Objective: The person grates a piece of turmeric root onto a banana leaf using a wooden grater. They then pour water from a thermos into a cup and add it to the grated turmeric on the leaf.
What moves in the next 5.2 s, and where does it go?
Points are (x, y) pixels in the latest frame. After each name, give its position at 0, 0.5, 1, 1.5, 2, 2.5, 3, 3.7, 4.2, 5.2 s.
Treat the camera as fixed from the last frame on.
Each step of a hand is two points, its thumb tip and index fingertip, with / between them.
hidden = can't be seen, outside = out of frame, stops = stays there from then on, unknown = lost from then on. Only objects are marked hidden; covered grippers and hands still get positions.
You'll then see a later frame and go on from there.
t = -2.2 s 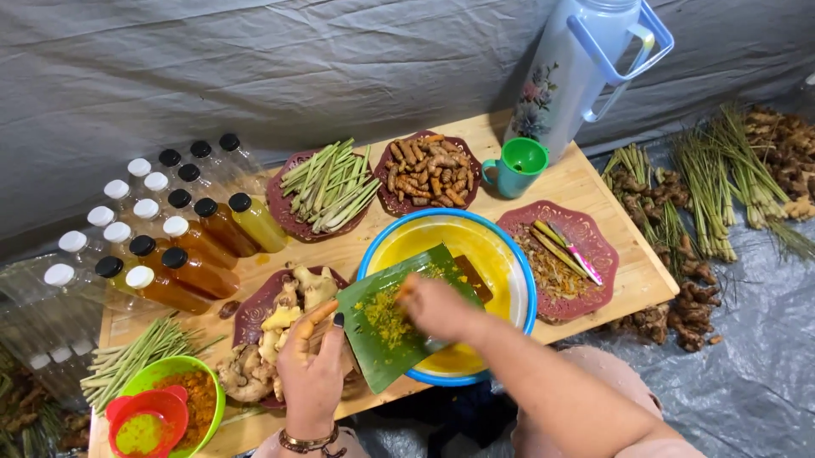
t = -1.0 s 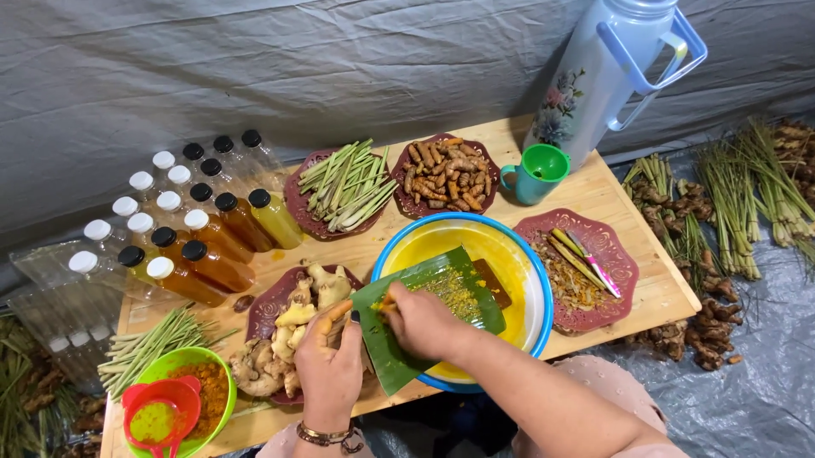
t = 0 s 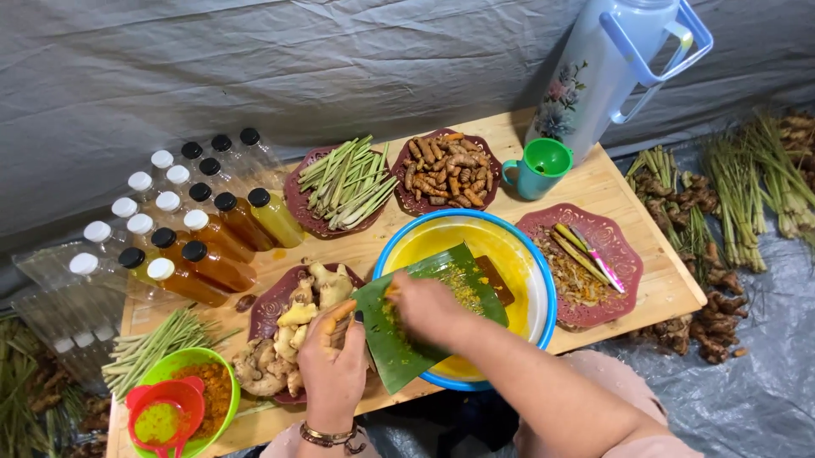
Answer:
small piece of turmeric root: (391, 294) (399, 298) (390, 313) (411, 299) (432, 301) (443, 299) (425, 301) (446, 271) (418, 280) (448, 268)
right hand: (398, 299)/(400, 292) (402, 304)/(407, 297) (400, 313)/(406, 308) (416, 305)/(421, 302) (435, 306)/(441, 301) (444, 306)/(450, 303) (426, 310)/(431, 308) (451, 283)/(450, 272) (428, 284)/(427, 279) (456, 277)/(457, 262)

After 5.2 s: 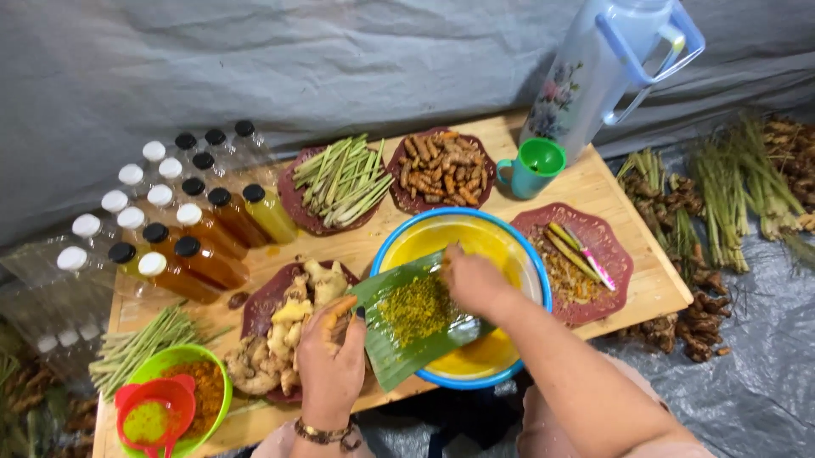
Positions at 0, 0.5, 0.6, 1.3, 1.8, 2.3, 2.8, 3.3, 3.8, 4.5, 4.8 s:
small piece of turmeric root: (444, 266) (462, 279) (463, 279) (409, 318) (421, 293) (420, 286) (425, 279) (405, 298) (392, 315) (417, 304) (458, 293)
right hand: (453, 275)/(454, 261) (469, 285)/(471, 275) (470, 284)/(473, 277) (418, 318)/(426, 319) (425, 298)/(434, 297) (428, 291)/(436, 283) (430, 285)/(436, 274) (409, 303)/(417, 300) (399, 319)/(408, 313) (433, 319)/(432, 306) (471, 306)/(471, 293)

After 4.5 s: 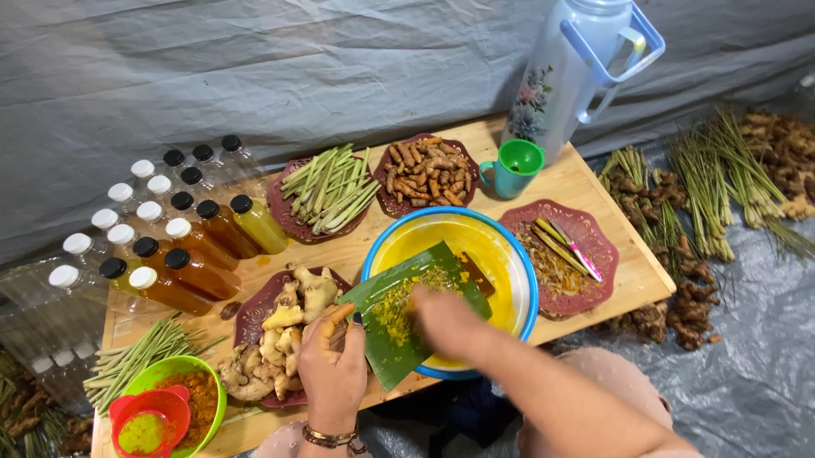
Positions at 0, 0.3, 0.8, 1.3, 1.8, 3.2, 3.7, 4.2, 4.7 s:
small piece of turmeric root: (411, 307) (452, 295) (453, 294) (411, 313) (408, 315) (415, 286) (399, 288) (413, 282) (383, 314)
right hand: (427, 321)/(426, 308) (465, 307)/(465, 294) (459, 305)/(459, 299) (415, 323)/(424, 317) (415, 324)/(419, 313) (422, 285)/(422, 285) (406, 291)/(411, 288) (419, 287)/(422, 284) (395, 326)/(398, 316)

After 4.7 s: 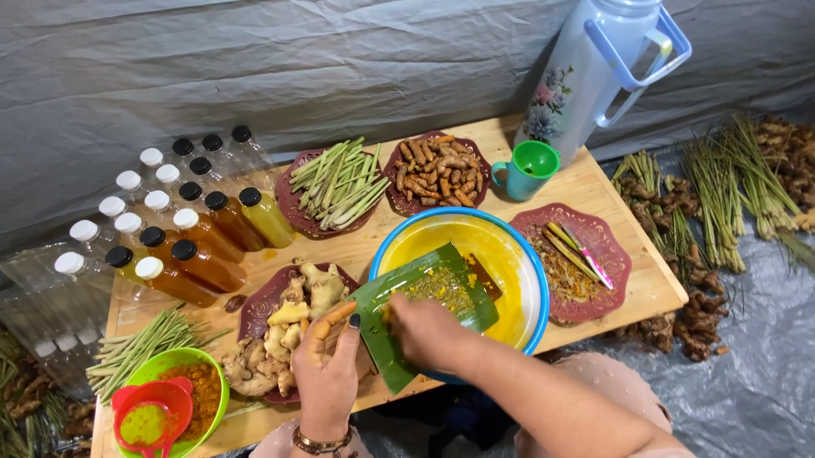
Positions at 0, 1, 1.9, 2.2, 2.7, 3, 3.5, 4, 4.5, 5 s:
small piece of turmeric root: (388, 312) (393, 330) (390, 320) (384, 324) (388, 303) (378, 312) (382, 309) (408, 299) (423, 301) (426, 307)
right hand: (401, 325)/(404, 314) (401, 343)/(408, 335) (397, 328)/(406, 323) (395, 327)/(400, 318) (395, 312)/(400, 306) (388, 313)/(391, 308) (389, 313)/(394, 305) (410, 307)/(418, 304) (426, 305)/(431, 303) (430, 317)/(433, 310)

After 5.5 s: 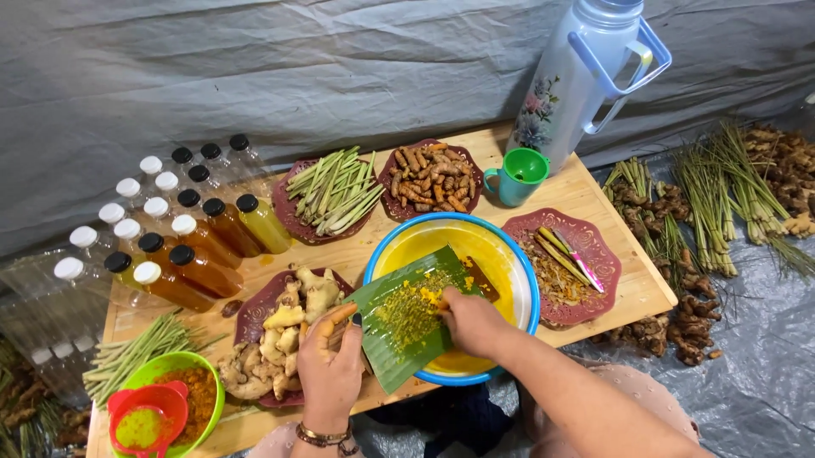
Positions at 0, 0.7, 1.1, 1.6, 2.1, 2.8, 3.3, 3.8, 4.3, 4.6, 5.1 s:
small piece of turmeric root: (442, 305) (428, 305) (439, 294) (429, 285) (405, 293) (390, 302) (400, 299) (408, 292) (409, 305) (438, 279) (426, 301)
right hand: (443, 318)/(447, 313) (433, 316)/(436, 311) (442, 300)/(444, 297) (433, 293)/(435, 291) (411, 302)/(410, 300) (390, 308)/(397, 305) (403, 302)/(409, 296) (411, 295)/(418, 293) (410, 310)/(417, 308) (444, 283)/(443, 279) (432, 306)/(425, 299)

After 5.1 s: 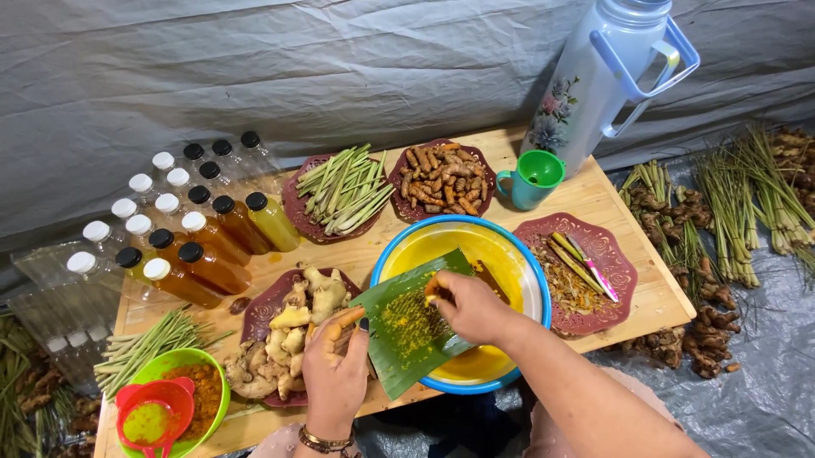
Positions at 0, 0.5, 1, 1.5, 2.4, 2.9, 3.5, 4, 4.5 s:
small piece of turmeric root: (432, 299) (402, 322) (395, 325) (394, 326) (399, 320) (406, 315) (416, 312) (399, 319) (390, 329)
right hand: (438, 304)/(431, 297) (414, 325)/(406, 319) (404, 330)/(405, 325) (401, 332)/(402, 325) (406, 329)/(406, 318) (409, 327)/(412, 314) (425, 324)/(418, 314) (407, 328)/(400, 316) (402, 335)/(393, 325)

